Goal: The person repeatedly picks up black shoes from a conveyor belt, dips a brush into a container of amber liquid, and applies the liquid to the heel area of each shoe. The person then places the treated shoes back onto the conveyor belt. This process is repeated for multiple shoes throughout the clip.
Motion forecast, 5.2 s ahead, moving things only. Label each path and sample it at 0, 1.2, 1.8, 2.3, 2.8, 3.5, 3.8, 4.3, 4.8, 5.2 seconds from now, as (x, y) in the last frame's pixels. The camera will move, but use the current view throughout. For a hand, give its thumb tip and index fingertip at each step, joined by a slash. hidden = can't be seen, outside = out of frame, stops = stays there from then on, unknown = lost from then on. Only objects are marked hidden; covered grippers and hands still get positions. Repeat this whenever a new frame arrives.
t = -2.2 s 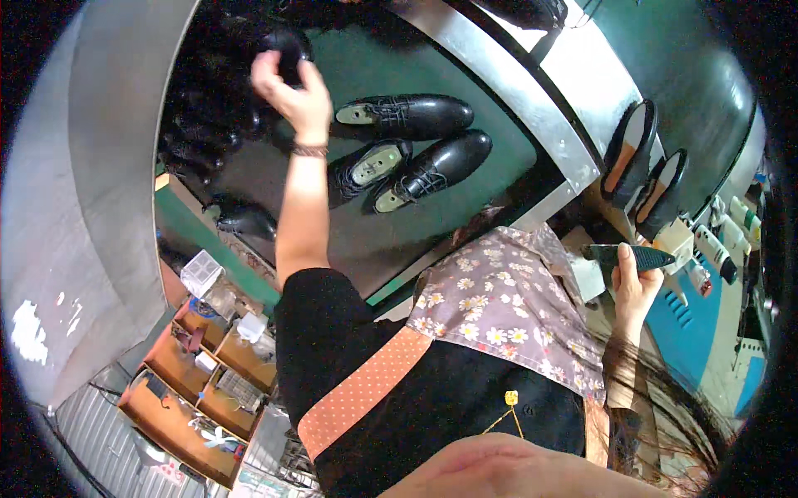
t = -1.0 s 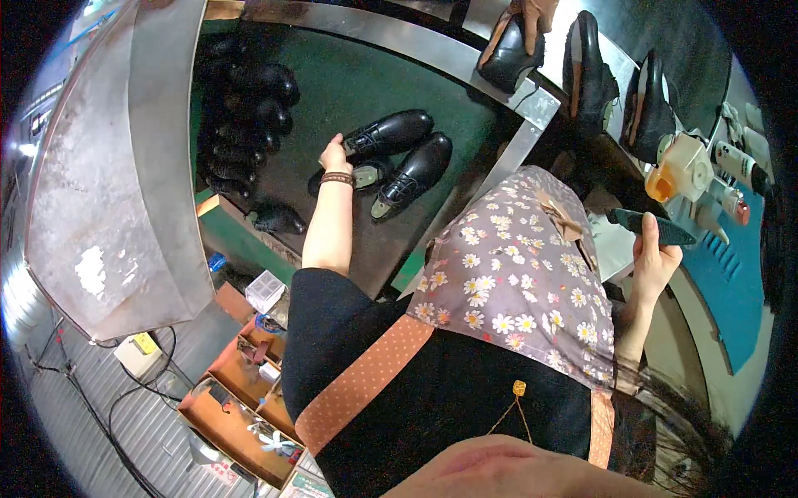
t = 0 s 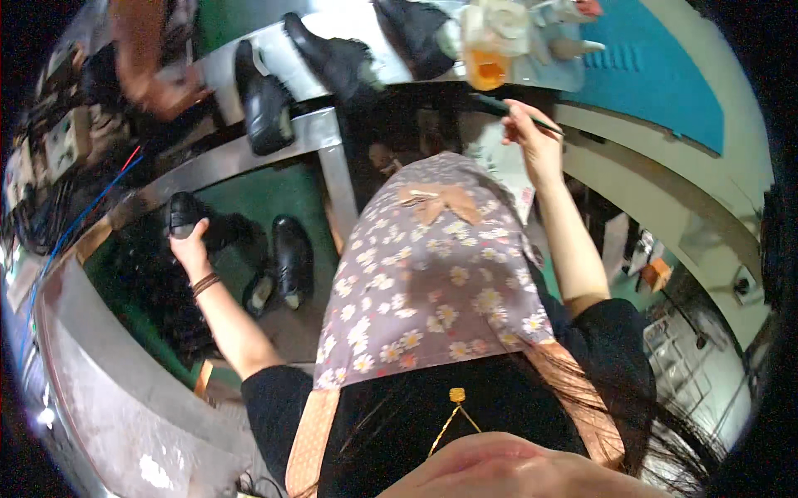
green-handled brush: (515, 113) (529, 97) (522, 96) (516, 94) (501, 104) (488, 219) (475, 226) (539, 211) (526, 230) (523, 223)
black leather shoe: (187, 217) (289, 189) (307, 205) (291, 217) (331, 201) (354, 236) (351, 243) (358, 249) (368, 260) (371, 265)
left hand: (206, 217)/(192, 207) (284, 211)/(273, 178) (332, 216)/(282, 191) (329, 228)/(271, 185) (361, 232)/(312, 156) (365, 254)/(338, 171) (368, 261)/(336, 179) (366, 266)/(338, 178) (377, 295)/(363, 187) (380, 305)/(373, 194)
right hand: (517, 111)/(509, 106) (503, 86)/(513, 104) (522, 77)/(532, 97) (507, 82)/(508, 101) (514, 82)/(495, 105) (499, 190)/(465, 206) (469, 215)/(456, 211) (509, 205)/(509, 191) (508, 235)/(506, 227) (494, 215)/(498, 220)

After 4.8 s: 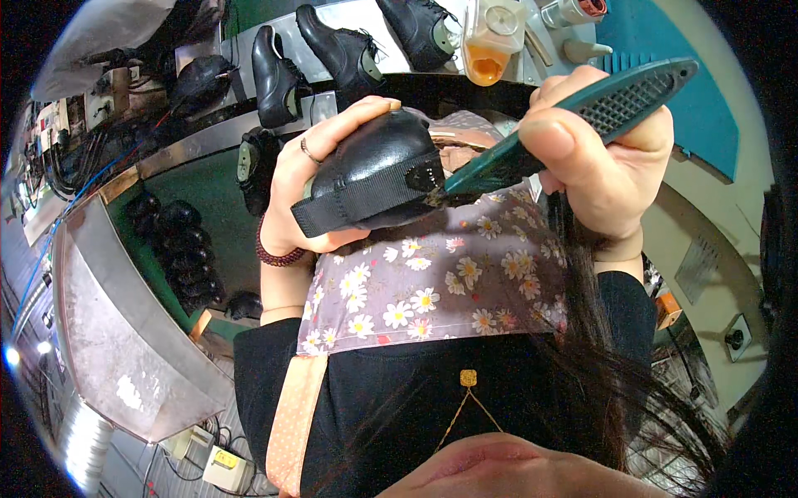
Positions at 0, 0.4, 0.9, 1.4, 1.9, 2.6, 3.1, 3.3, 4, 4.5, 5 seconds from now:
green-handled brush: (561, 129) (557, 128) (557, 128) (539, 103) (549, 118) (546, 128) (501, 113) (478, 219) (446, 252) (447, 258) (352, 230)
black leather shoe: (374, 172) (376, 175) (381, 176) (383, 180) (364, 176) (358, 181) (353, 192) (335, 196) (328, 199) (323, 201) (290, 252)
left hand: (381, 223)/(381, 105) (384, 235)/(390, 109) (389, 234)/(393, 111) (393, 230)/(391, 115) (377, 213)/(364, 103) (377, 218)/(362, 114) (371, 230)/(354, 129) (358, 236)/(334, 133) unknown
right hand: (540, 125)/(538, 131) (523, 112)/(529, 126) (533, 118)/(532, 128) (496, 86)/(501, 88) (529, 101)/(531, 111) (548, 116)/(537, 122) (487, 115)/(479, 107) (459, 250)/(468, 170) (429, 297)/(423, 218) (436, 306)/(428, 223) (366, 289)/(345, 208)

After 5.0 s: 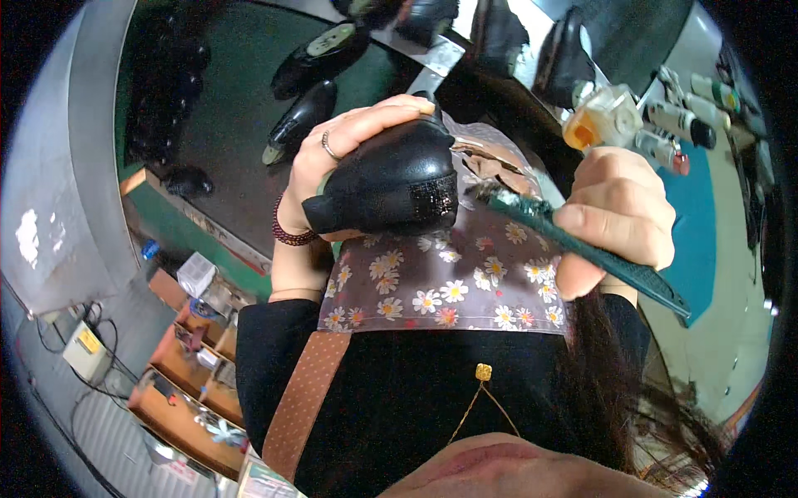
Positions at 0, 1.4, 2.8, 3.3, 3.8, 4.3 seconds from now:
green-handled brush: (576, 243) (632, 132) (654, 210) (724, 207) (665, 231) (657, 231)
black leather shoe: (389, 177) (182, 161) stops
black leather shoe: (299, 122) (299, 122) (361, 157) (388, 135) (522, 162) (521, 163)
left hand: (410, 197)/(412, 105) (216, 175)/(212, 209) (388, 175)/(357, 155) (436, 105)/(444, 106) (440, 179)/(465, 126) (431, 172)/(465, 123)
right hand: (553, 305)/(568, 212) (607, 127)/(612, 125) (647, 202)/(642, 202) (714, 230)/(716, 219) (669, 221)/(659, 223) (666, 220)/(651, 227)

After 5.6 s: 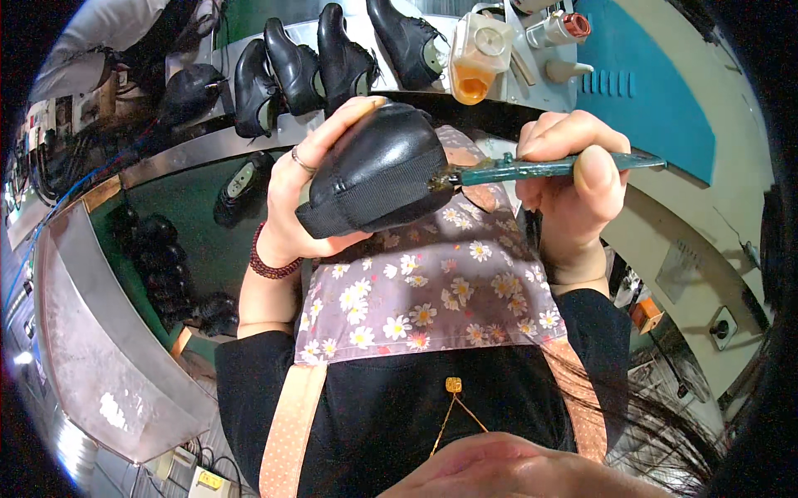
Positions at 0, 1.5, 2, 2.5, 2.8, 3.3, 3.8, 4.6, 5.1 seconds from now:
green-handled brush: (549, 168) (556, 175) (554, 171) (549, 154) (554, 178) (546, 147) (512, 164) (420, 47) (400, 48)
black leather shoe: (378, 168) (378, 192) (379, 193) (381, 199) (366, 197) (356, 201) (337, 210) (250, 258) (237, 265)
left hand: (387, 217)/(366, 104) (378, 249)/(376, 127) (378, 250)/(378, 128) (377, 254)/(376, 133) (376, 247)/(366, 131) (359, 263)/(349, 128) (347, 260)/(327, 146) (259, 253)/(229, 262) (231, 255)/(219, 280)
right hand: (577, 151)/(529, 162) (553, 172)/(543, 157) (547, 167)/(538, 153) (541, 130)/(540, 129) (540, 135)/(532, 132) (536, 132)/(529, 140) (501, 144)/(487, 143) (397, 46)/(414, 59) (377, 46)/(408, 57)

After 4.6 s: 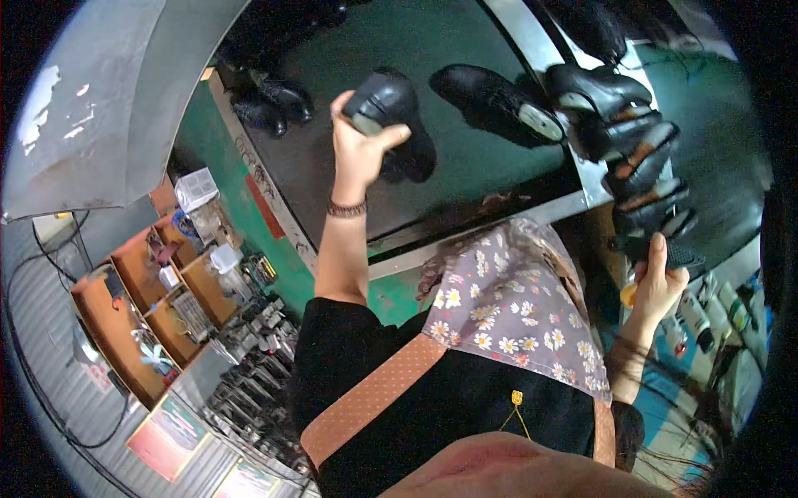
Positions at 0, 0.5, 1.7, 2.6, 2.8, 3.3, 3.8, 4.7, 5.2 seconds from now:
green-handled brush: (658, 253) (662, 254) (625, 313) (606, 276) (602, 276) (608, 280) (633, 367) (630, 369) (637, 402)
black leather shoe: (389, 118) (324, 83) hidden hidden hidden hidden hidden hidden hidden
black leather shoe: (496, 103) (496, 103) (492, 97) (536, 172) (531, 164) (583, 217) (641, 323) (641, 342) (636, 353)
left hand: (407, 129)/(360, 91) (331, 70)/(293, 73) (503, 110)/(515, 98) (497, 168)/(525, 139) (493, 162)/(522, 132) (529, 207)/(567, 168) (576, 289)/(635, 249) (582, 306)/(637, 260) (575, 317)/(634, 273)
right hand: (657, 235)/(649, 246) (662, 235)/(657, 256) (625, 303)/(623, 300) (611, 266)/(605, 268) (608, 268)/(596, 273) (620, 278)/(602, 278) (645, 372)/(632, 353) (631, 357)/(631, 357) (636, 402)/(634, 383)

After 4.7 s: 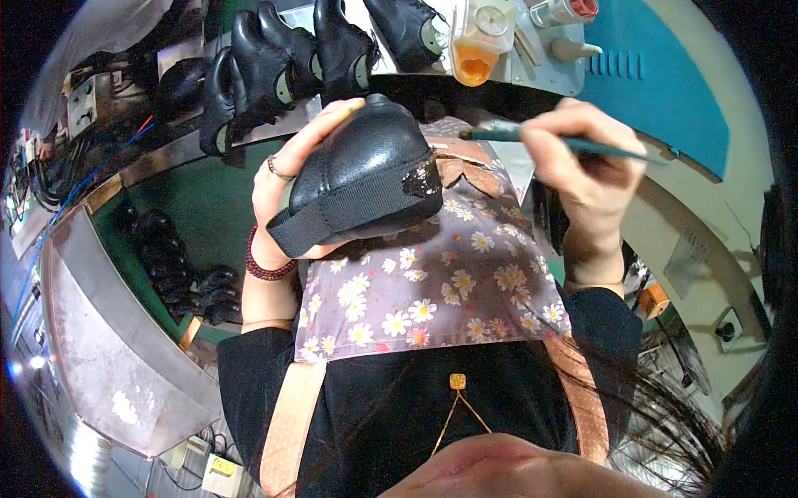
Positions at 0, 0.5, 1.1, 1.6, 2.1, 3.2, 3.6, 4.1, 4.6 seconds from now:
green-handled brush: (564, 143) (598, 180) (585, 175) (582, 164) (589, 151) (551, 257) (543, 268) (565, 226) (572, 180)
black leather shoe: (365, 174) (379, 180) (378, 187) (379, 187) (377, 192) (346, 169) (349, 173) (357, 179) (367, 188)
left hand: (376, 215)/(350, 105) (386, 230)/(366, 113) (386, 237)/(373, 117) (387, 238)/(369, 117) (367, 247)/(364, 117) (384, 216)/(354, 113) (387, 214)/(362, 118) (386, 222)/(359, 118) (382, 237)/(353, 124)
right hand: (529, 138)/(539, 133) (558, 203)/(557, 165) (572, 171)/(565, 160) (564, 161)/(562, 158) (590, 115)/(576, 109) (493, 284)/(539, 210) (485, 289)/(531, 221) (512, 279)/(533, 198) (520, 206)/(532, 160)

